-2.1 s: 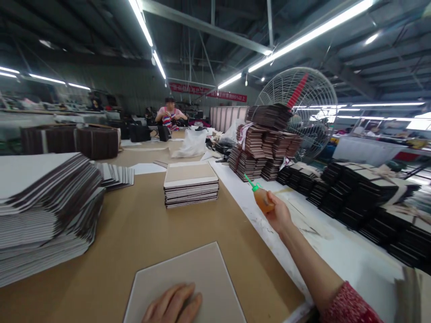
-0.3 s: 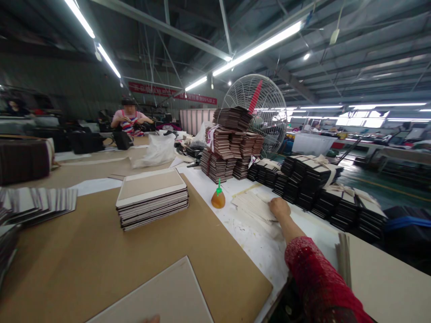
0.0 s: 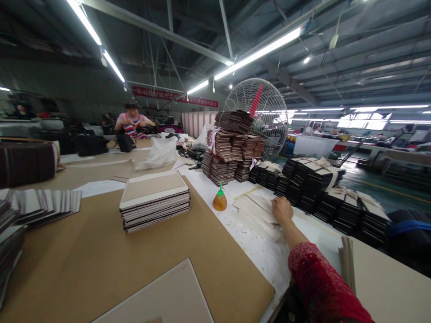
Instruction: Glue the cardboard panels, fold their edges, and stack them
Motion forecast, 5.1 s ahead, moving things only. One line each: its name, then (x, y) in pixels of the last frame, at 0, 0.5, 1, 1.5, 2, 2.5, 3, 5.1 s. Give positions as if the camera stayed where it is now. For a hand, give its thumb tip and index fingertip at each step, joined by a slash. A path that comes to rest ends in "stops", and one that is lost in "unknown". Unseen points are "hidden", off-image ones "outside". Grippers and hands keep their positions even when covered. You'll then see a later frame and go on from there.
white paper strip: hidden (245, 180) (142, 312) (122, 308) outside (135, 300) (139, 293) (139, 294)
right hand: (272, 199)/(275, 198) (253, 178)/(250, 187) (153, 280)/(159, 304) (161, 294)/(166, 288) (175, 282)/(186, 288) (174, 264)/(182, 267) (181, 261)/(189, 254) (181, 261)/(186, 260)

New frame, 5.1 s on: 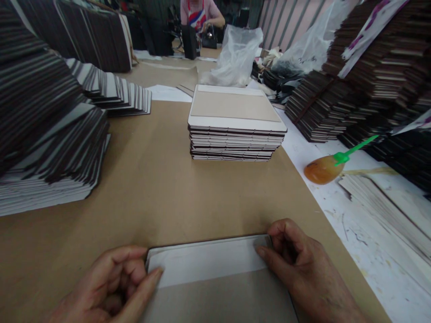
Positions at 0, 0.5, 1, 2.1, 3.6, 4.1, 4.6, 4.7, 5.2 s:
beige cardboard panel with dark brown back: (219, 301) (219, 301) (219, 301) (219, 301) (214, 294) (232, 271) (261, 234) (266, 235) (304, 217)
white paper strip: (210, 261) (212, 261) (212, 266) (213, 277) (213, 318) (228, 317) hidden hidden hidden
right hand: (264, 244)/(272, 247) (266, 245)/(273, 247) (270, 247)/(276, 249) (309, 245)/(306, 250) outside/(304, 314) unknown

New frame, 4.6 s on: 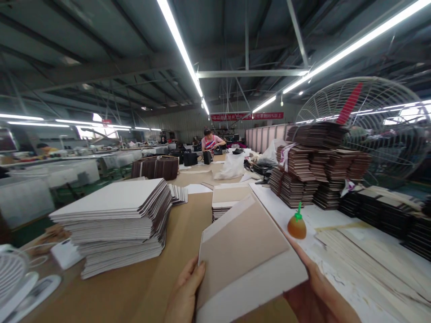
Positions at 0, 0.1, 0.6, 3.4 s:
beige cardboard panel with dark brown back: (246, 253) (248, 253) (256, 237) (233, 196)
left hand: (203, 259)/(203, 254) (206, 255)/(204, 249) (215, 249)/(213, 236) (220, 192)/(219, 192)
right hand: (311, 265)/(279, 233) (311, 270)/(275, 233) (268, 269)/(263, 235) (249, 194)/(250, 192)

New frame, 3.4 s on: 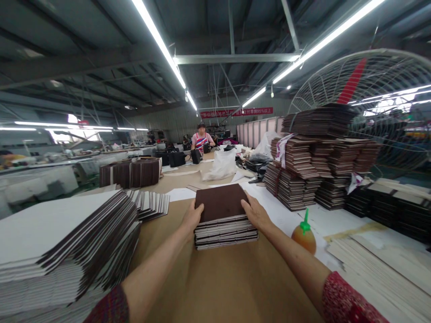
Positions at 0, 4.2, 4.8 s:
beige cardboard panel with dark brown back: (221, 203) (222, 212) (222, 212)

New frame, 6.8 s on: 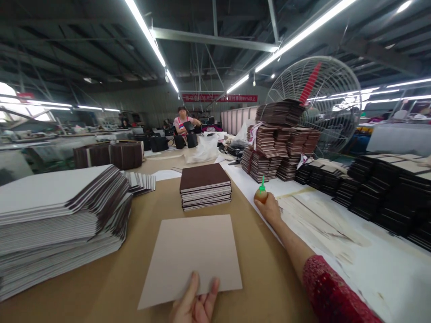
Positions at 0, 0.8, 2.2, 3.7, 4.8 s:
amber glue bottle with green nozzle: (261, 196) (256, 198) (274, 285) (184, 304) (180, 304)
thin beige cardboard sheet: (194, 256) (192, 255) (199, 296) (205, 293) (205, 293)
left hand: (202, 276)/(198, 279) (192, 274)/(190, 271) outside outside/(219, 317) outside/(217, 315)
right hand: (259, 198)/(263, 195) (259, 197)/(262, 193) (279, 273)/(273, 257) (183, 309)/(180, 293) (179, 307)/(175, 292)

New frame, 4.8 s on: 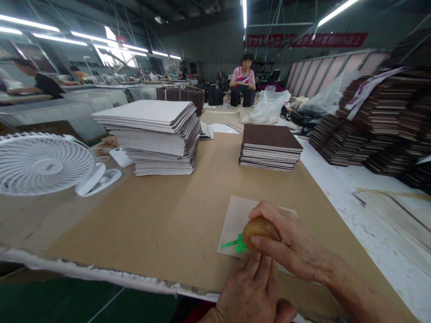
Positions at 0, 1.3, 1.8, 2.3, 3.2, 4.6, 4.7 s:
amber glue bottle with green nozzle: (257, 235) (260, 217) (260, 193) (263, 192) (304, 202) (350, 220) (353, 224)
right hand: (257, 237)/(254, 225) (258, 217)/(257, 208) (259, 192)/(259, 186) (262, 190)/(262, 184) (302, 200)/(303, 195) (347, 217)/(347, 213) (350, 221)/(350, 217)

